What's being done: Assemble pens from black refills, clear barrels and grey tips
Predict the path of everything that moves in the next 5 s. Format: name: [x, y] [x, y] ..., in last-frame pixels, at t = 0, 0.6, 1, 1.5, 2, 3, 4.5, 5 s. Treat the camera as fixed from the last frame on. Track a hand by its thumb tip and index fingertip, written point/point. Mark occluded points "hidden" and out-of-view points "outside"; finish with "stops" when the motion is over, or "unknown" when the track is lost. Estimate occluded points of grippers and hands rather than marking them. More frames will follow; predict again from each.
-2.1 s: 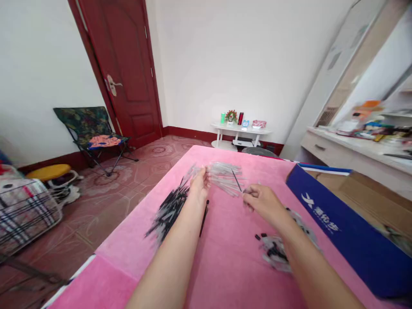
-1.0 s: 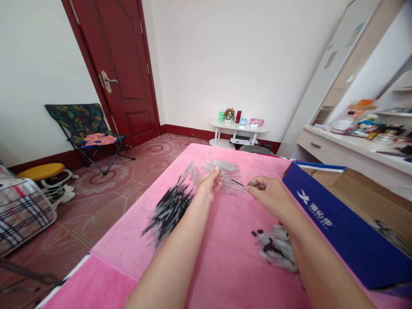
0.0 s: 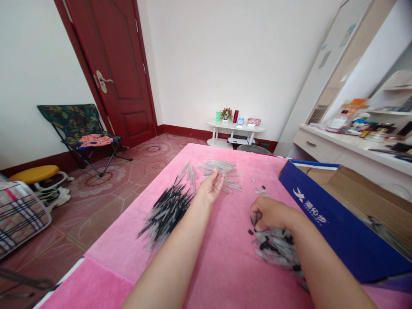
clear pen barrel: [217, 174] [218, 173] [225, 176] [229, 177] [230, 178] [233, 179] [235, 180] [235, 181]
left hand: [217, 170]/[217, 171] [218, 170]/[218, 171] [224, 173]/[225, 174] [228, 173]/[228, 176] [230, 173]/[231, 175] [232, 174]/[230, 176] stops
right hand: [262, 229]/[256, 227] [258, 219]/[255, 220] [252, 187]/[246, 181] [254, 183]/[249, 178] [253, 182]/[252, 179] [247, 183]/[248, 181] [252, 176]/[249, 191] [249, 180]/[250, 190]

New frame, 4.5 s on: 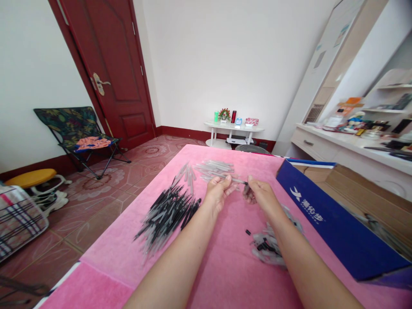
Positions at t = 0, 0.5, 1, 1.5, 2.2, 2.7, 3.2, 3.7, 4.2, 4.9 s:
clear pen barrel: [232, 180] [232, 181] [232, 181] [230, 181] [227, 183] [229, 183] [230, 183] [227, 184] [228, 184] [242, 182]
small black pen end cap: [245, 183] [244, 185] [243, 184] [242, 183] [232, 191] [237, 189] [239, 188] [234, 190] [235, 190] hidden
left hand: [231, 177]/[229, 177] [231, 177]/[228, 178] [231, 178]/[228, 178] [230, 178]/[227, 178] [227, 177]/[230, 175] [229, 178]/[231, 178] [229, 177]/[227, 181] [227, 177]/[228, 176] [228, 177]/[228, 178] [239, 183]/[240, 188]
right hand: [248, 177]/[246, 191] [245, 180]/[247, 190] [243, 182]/[244, 191] [255, 174]/[250, 194] [265, 176]/[264, 188] [264, 206]/[261, 205] [243, 194]/[243, 194] [252, 196]/[252, 199] [274, 215]/[268, 212] [263, 181]/[262, 181]

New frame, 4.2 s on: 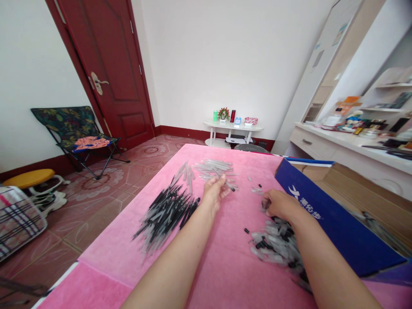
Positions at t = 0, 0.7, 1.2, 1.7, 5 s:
clear pen barrel: [226, 183] [240, 181] [244, 186] [245, 188] hidden
grey pen tip: hidden [263, 178] [261, 180] [257, 185] hidden
left hand: [226, 176]/[226, 177] [238, 182]/[238, 187] [242, 186]/[241, 188] [242, 188]/[241, 192] [242, 208]/[240, 200]
right hand: [272, 213]/[266, 210] [262, 180]/[261, 180] [263, 179]/[260, 180] [257, 184]/[256, 185] unknown

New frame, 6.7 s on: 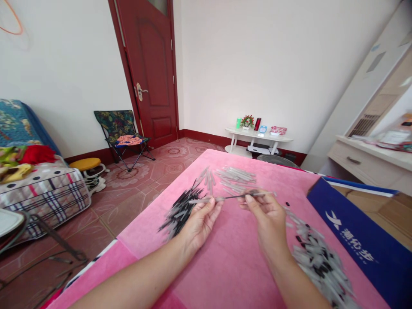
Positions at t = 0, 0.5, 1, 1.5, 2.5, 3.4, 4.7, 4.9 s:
black pen refill: [238, 197] [234, 202] [223, 199] hidden hidden hidden hidden hidden
small black pen end cap: hidden hidden hidden [251, 206] [232, 207] stops
left hand: [213, 201]/[213, 198] [216, 203]/[215, 198] [213, 201]/[212, 198] [216, 202]/[215, 198] [222, 208]/[220, 202] stops
right hand: [249, 197]/[249, 193] [250, 209]/[247, 203] unknown

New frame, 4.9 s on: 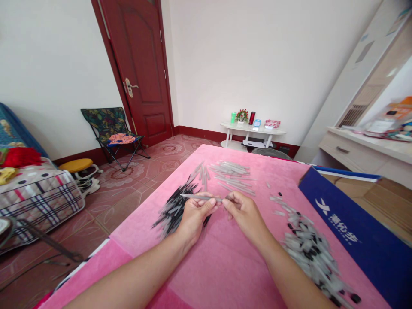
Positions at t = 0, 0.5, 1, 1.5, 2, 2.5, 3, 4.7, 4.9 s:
clear pen barrel: [202, 197] [202, 198] [203, 199] [213, 193] [241, 192] [245, 191] [244, 195] hidden hidden
small black pen end cap: [225, 202] [227, 202] [224, 202] [216, 217] [223, 197] [222, 196] [223, 199] hidden hidden
grey pen tip: hidden hidden hidden [275, 199] [266, 187] [268, 185] [260, 191] hidden hidden
left hand: [216, 201]/[214, 196] [217, 203]/[215, 197] [218, 203]/[215, 198] [216, 201]/[223, 197] [238, 194]/[241, 199] [237, 193]/[240, 200] [237, 198]/[242, 197] [176, 178]/[178, 175] [186, 174]/[184, 171]
right hand: [226, 198]/[227, 209] [227, 198]/[228, 210] [225, 198]/[227, 212] [280, 208]/[277, 205] [266, 191]/[263, 189] [270, 186]/[266, 187] [261, 189]/[259, 193] unknown

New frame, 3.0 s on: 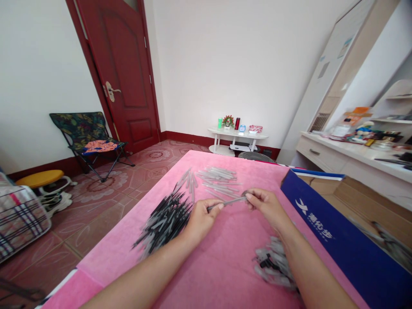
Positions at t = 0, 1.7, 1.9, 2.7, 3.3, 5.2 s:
pile of black pen refills: [165, 221] [165, 221] [165, 221] [165, 221] [165, 221] [170, 208]
small bunch of clear pen barrels: [189, 180] [189, 180] [189, 180] [206, 181] [221, 181] [218, 181]
left hand: [223, 206]/[228, 204] [160, 188]/[163, 185] [171, 183]/[170, 180] unknown

